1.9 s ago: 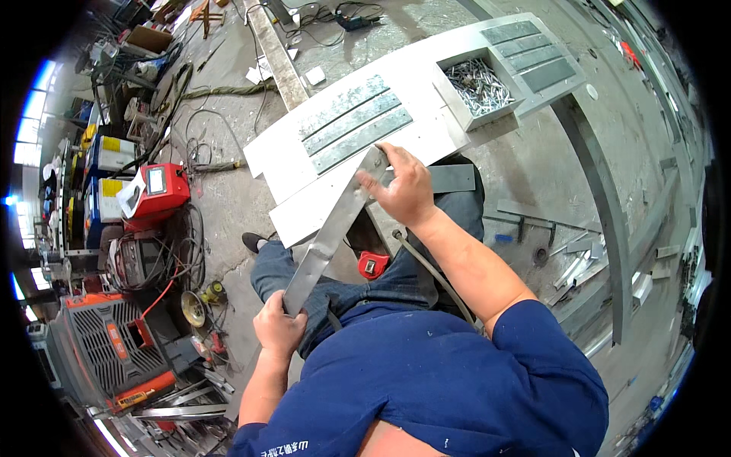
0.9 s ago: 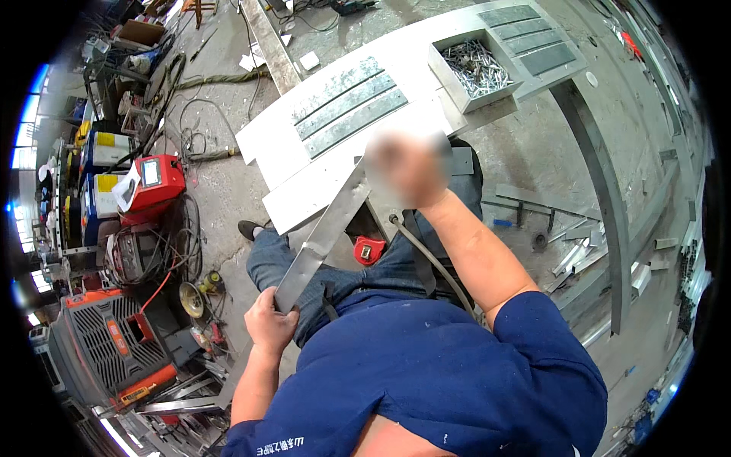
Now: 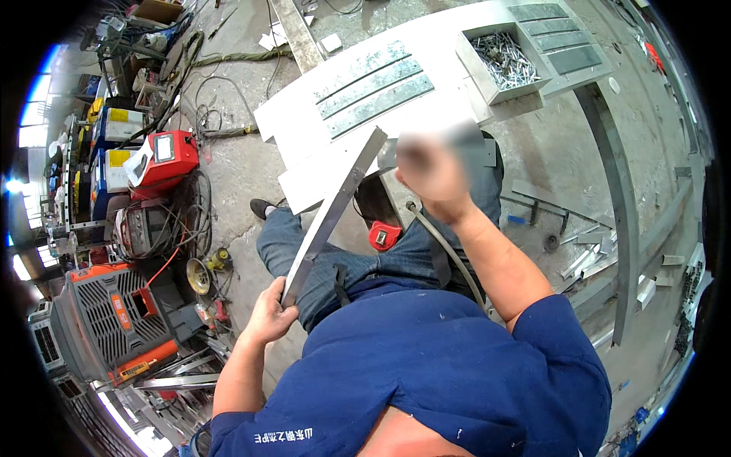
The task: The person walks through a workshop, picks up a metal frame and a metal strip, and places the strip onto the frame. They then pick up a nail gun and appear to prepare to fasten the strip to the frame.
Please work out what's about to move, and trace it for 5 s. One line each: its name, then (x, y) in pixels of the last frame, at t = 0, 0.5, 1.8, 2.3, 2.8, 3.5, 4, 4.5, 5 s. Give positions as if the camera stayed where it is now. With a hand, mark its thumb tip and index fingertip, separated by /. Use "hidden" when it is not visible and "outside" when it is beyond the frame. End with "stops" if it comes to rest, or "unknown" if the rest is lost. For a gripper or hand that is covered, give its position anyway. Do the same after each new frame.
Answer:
long aluminium bar: (311, 249) (324, 246) (332, 249) (329, 257) (324, 263) (303, 259) (285, 248) (291, 257) (245, 272)
dark grey steel plate: (471, 152) (471, 152) (471, 152) (471, 152) (471, 152) (417, 150) (402, 154) (378, 201) (333, 191)
left hand: (292, 306)/(290, 293) (311, 307)/(307, 292) (321, 289)/(327, 290) (317, 297)/(324, 300) (311, 305)/(313, 306) (296, 301)/(283, 291) (277, 272)/(267, 257) (288, 273)/(283, 252) (239, 290)/(231, 271)
right hand: (390, 178)/(399, 147) (361, 147)/(382, 165) (365, 152)/(378, 115) (378, 150)/(386, 130) (388, 143)/(397, 149) (448, 162)/(438, 131) (439, 176)/(424, 135) (405, 219)/(370, 177) (335, 224)/(312, 205)

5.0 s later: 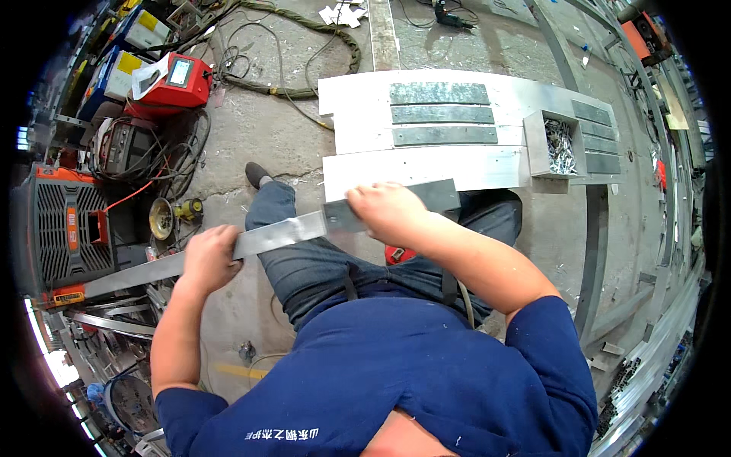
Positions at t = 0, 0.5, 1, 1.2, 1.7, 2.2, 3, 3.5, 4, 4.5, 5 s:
long aluminium bar: (251, 242) (150, 223) (199, 203) (225, 211) (282, 193) (292, 193) stops
dark grey steel plate: (405, 201) (232, 193) (272, 179) (311, 196) hidden hidden hidden hidden hidden hidden hidden
left hand: (237, 260)/(237, 237) (93, 252)/(88, 238) (166, 225)/(166, 214) (202, 222)/(202, 208) (270, 201)/(272, 190) (278, 200)/(277, 190) stops
right hand: (373, 228)/(360, 202) (248, 207)/(241, 187) (285, 198)/(278, 176) (351, 176)/(354, 140) (480, 223)/(503, 202) (483, 218)/(504, 201) stops

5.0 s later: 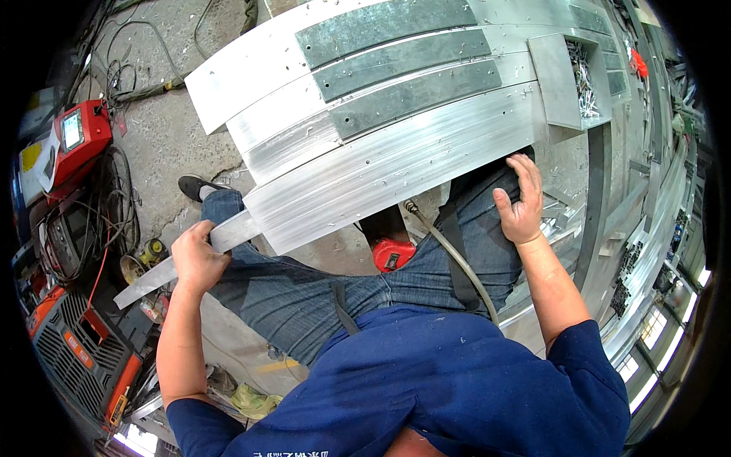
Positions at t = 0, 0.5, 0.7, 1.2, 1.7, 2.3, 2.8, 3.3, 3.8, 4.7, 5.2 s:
long aluminium bar: (236, 231) (237, 230) (237, 229) (240, 217) (241, 210) (239, 206) (217, 195) (216, 194) (233, 202) (252, 198) (253, 197)
silver blind rivet: hidden hidden hidden hidden hidden hidden hidden hidden (575, 83) (374, 160) (362, 167)
left hand: (219, 250)/(213, 234) (219, 249)/(213, 235) (222, 248)/(213, 237) (230, 234)/(225, 218) (242, 222)/(233, 208) (238, 214)/(233, 202) (243, 207)/(235, 196) (245, 208)/(234, 199) (237, 212)/(231, 201) (245, 209)/(238, 199) (245, 210)/(238, 197)
right hand: (493, 190)/(511, 161) (493, 190)/(511, 162) (494, 190)/(511, 161) (495, 189)/(510, 163) (495, 189)/(509, 163) (499, 190)/(514, 161) (563, 74)/(567, 71) (566, 91)/(573, 85) (576, 92)/(577, 86) (391, 155)/(385, 149) (369, 169)/(366, 159)

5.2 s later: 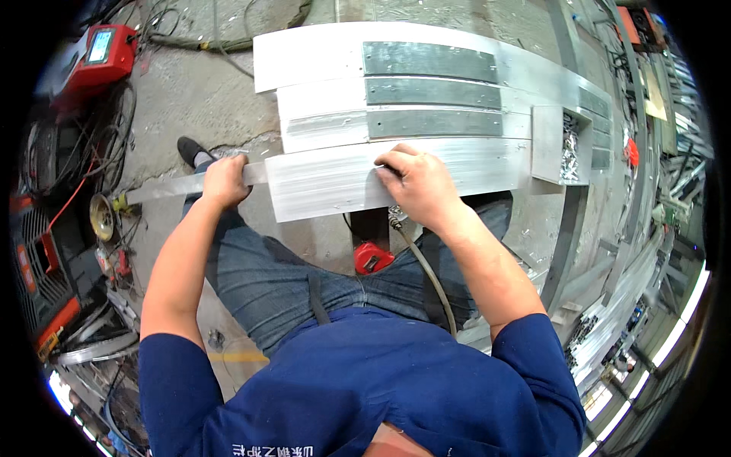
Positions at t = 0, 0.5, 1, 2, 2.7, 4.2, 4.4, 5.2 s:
long aluminium bar: (256, 173) (247, 174) (243, 172) (223, 173) (205, 165) (221, 171) (219, 171) (215, 168)
silver blind rivet: hidden hidden hidden hidden (567, 143) (512, 156) (503, 158) (500, 159)
left hand: (244, 182)/(241, 168) (234, 178)/(234, 168) (229, 178)/(231, 166) (213, 179)/(216, 160) (219, 174)/(204, 156) (220, 179)/(217, 163) (217, 177)/(215, 162) (226, 178)/(216, 162)
right hand: (383, 170)/(382, 162) (389, 178)/(381, 163) (386, 176)/(378, 164) (555, 143)/(558, 137) (562, 152)/(568, 145) (510, 157)/(507, 153) (507, 158)/(506, 153) (503, 163)/(504, 158)

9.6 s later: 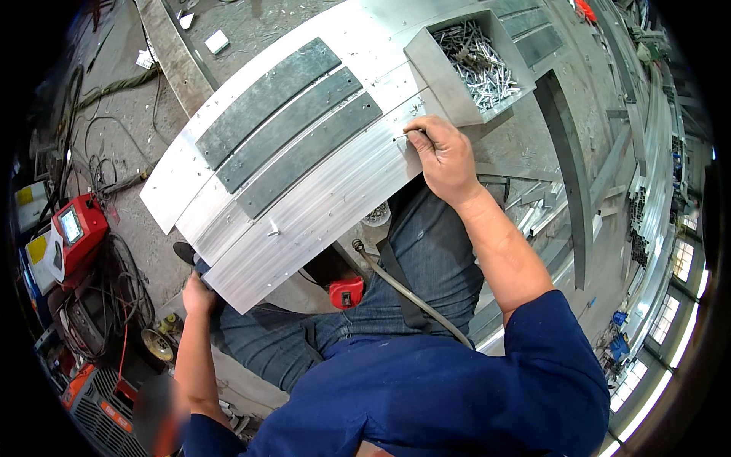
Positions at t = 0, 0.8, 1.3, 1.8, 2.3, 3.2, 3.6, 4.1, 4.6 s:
long aluminium bar: (202, 278) (205, 280) (204, 280) (205, 280) (207, 280) (212, 276) (214, 274) (209, 272) (211, 261)
silver blind rivet: (401, 136) (395, 141) (412, 132) (399, 140) (393, 137) (403, 134) (412, 129) (398, 107) (421, 136)
right hand: (412, 134)/(410, 129) (410, 152)/(400, 141) (418, 134)/(417, 128) (408, 140)/(407, 132) (397, 139)/(397, 134) (413, 135)/(411, 127) (420, 134)/(416, 124) (403, 114)/(408, 105) (421, 139)/(420, 133)

